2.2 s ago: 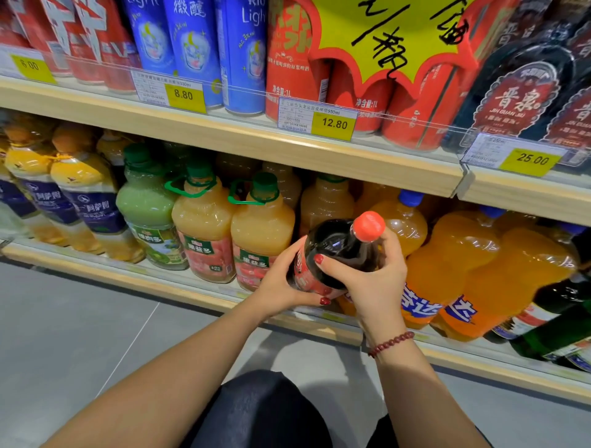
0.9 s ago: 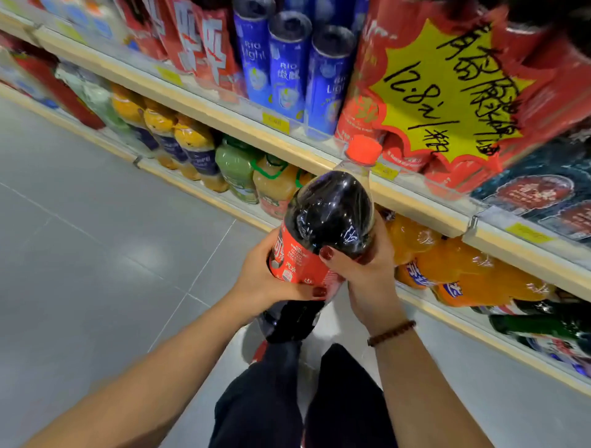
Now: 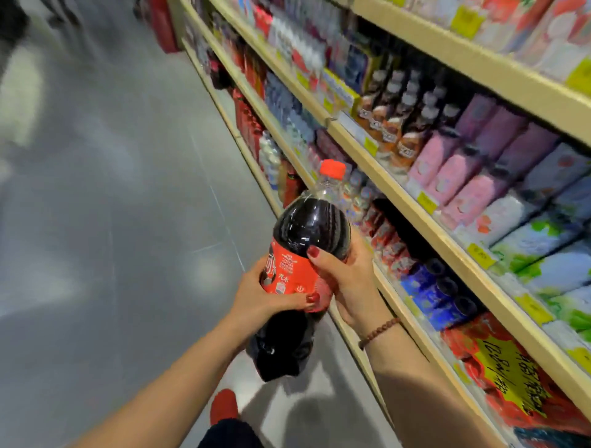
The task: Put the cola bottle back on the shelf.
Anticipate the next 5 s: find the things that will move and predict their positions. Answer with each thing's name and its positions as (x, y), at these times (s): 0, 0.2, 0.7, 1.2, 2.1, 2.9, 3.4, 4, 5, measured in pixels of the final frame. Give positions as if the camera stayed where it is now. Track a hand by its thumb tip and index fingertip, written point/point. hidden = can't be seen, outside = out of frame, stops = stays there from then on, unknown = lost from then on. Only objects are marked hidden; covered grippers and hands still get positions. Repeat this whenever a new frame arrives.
large cola bottle with red label: (300, 272) (233, 217) (153, 125) (134, 52) (126, 12) outside outside outside (196, 64)
left hand: (310, 308)/(293, 265) (245, 246)/(234, 209) (163, 140)/(154, 122) (143, 60)/(136, 56) (130, 14)/(130, 21) outside outside outside (193, 68)/(200, 65)
right hand: (306, 250)/(317, 218) (233, 192)/(250, 166) (143, 93)/(162, 88) (126, 24)/(134, 21) outside outside outside outside (194, 58)/(205, 59)

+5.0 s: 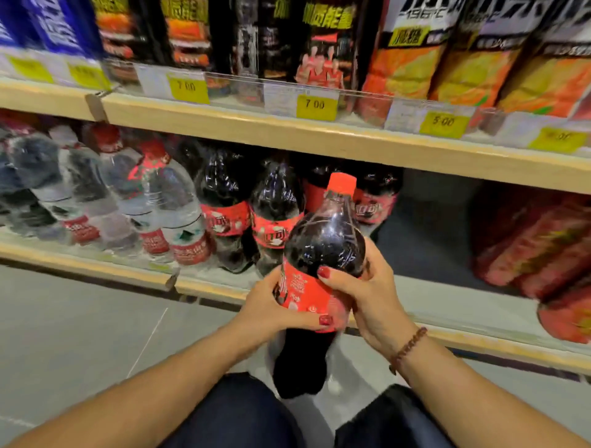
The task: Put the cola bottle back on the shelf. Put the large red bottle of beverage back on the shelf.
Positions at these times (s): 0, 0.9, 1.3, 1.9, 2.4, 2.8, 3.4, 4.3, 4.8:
large cola bottle with red label: (317, 288) (346, 249) (344, 227) (337, 225) (342, 226) (340, 226) (345, 219) outside hidden
left hand: (328, 326)/(315, 274) (356, 263)/(344, 228) (343, 241)/(318, 212) (331, 248)/(307, 220) (328, 254)/(315, 222) (323, 253)/(310, 225) (326, 257)/(314, 230) unknown
right hand: (318, 275)/(331, 231) (349, 221)/(365, 206) (337, 205)/(359, 175) (325, 222)/(352, 185) (325, 230)/(351, 206) (320, 229)/(351, 203) (321, 230)/(350, 201) unknown

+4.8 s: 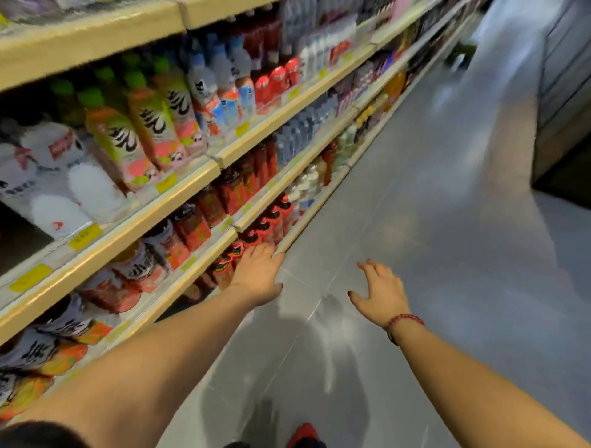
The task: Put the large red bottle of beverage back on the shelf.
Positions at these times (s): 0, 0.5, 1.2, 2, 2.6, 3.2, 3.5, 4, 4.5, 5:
large red herbal tea bottle: (329, 159) (329, 159) (329, 159) (329, 159) (329, 159) (329, 159) (328, 157) (332, 155) (342, 153) (367, 162)
left hand: (283, 281)/(282, 251) (359, 201)/(361, 174) (405, 140)/(400, 121) (381, 122)/(370, 114) (364, 133)/(348, 135) (344, 161)/(332, 163) (339, 165)/(326, 166) (342, 164)/(331, 164) (351, 165)/(337, 164) (375, 165)/(364, 171)
right hand: (348, 291)/(359, 262) (406, 212)/(418, 190) (437, 136)/(441, 122) (401, 104)/(396, 96) (371, 122)/(363, 120) (340, 156)/(336, 152) (334, 158)/(326, 152) (337, 161)/(332, 151) (349, 155)/(339, 148) (364, 154)/(360, 152)

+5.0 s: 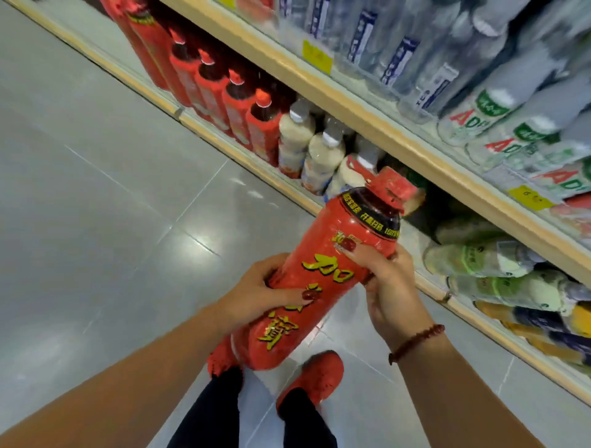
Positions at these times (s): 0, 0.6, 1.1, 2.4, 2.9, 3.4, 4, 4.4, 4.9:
large red herbal tea bottle: (319, 272) hidden hidden hidden outside outside outside outside outside

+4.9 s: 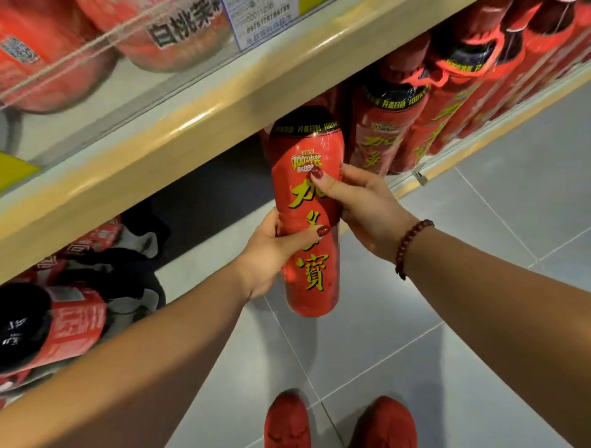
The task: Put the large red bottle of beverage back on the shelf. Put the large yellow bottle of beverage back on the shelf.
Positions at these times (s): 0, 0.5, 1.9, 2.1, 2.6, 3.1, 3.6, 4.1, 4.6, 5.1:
large red herbal tea bottle: (308, 211) (299, 167) (316, 148) (316, 147) (323, 159) (323, 159) (323, 159) hidden hidden hidden
left hand: (327, 233)/(313, 208) (318, 185)/(307, 169) (315, 177)/(303, 148) (314, 178)/(302, 150) (322, 193)/(301, 166) (526, 263)/(516, 176) unknown
right hand: (312, 178)/(306, 172) (306, 142)/(309, 127) (332, 160)/(348, 131) (330, 160)/(347, 134) (354, 179)/(366, 156) outside unknown

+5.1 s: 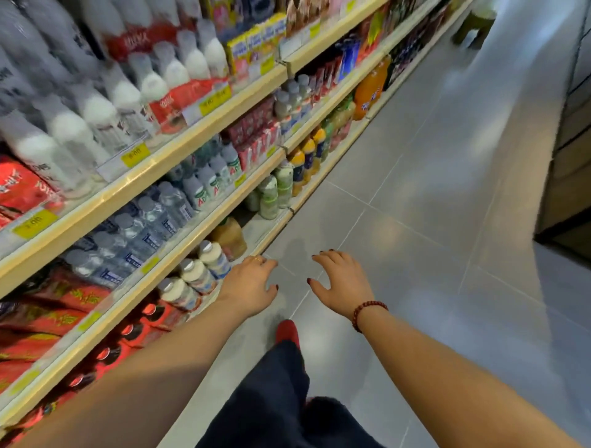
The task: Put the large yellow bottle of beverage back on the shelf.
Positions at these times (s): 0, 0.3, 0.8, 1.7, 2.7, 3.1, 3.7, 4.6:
large yellow juice bottle with green cap: (229, 237) (229, 237) (229, 237) (229, 237) (225, 232) (233, 226) (273, 242) (345, 180)
left hand: (277, 282)/(276, 257) (270, 227)/(265, 216) (253, 210)/(236, 208) (254, 247)/(243, 252) (240, 246)/(227, 252) (244, 240)/(226, 248) (277, 247)/(270, 247) (348, 182)/(337, 189)
right hand: (308, 277)/(314, 253) (297, 217)/(295, 200) (271, 189)/(258, 183) (247, 236)/(238, 227) (236, 241)/(236, 233) (240, 235)/(237, 229) (274, 238)/(262, 236) (346, 164)/(334, 167)

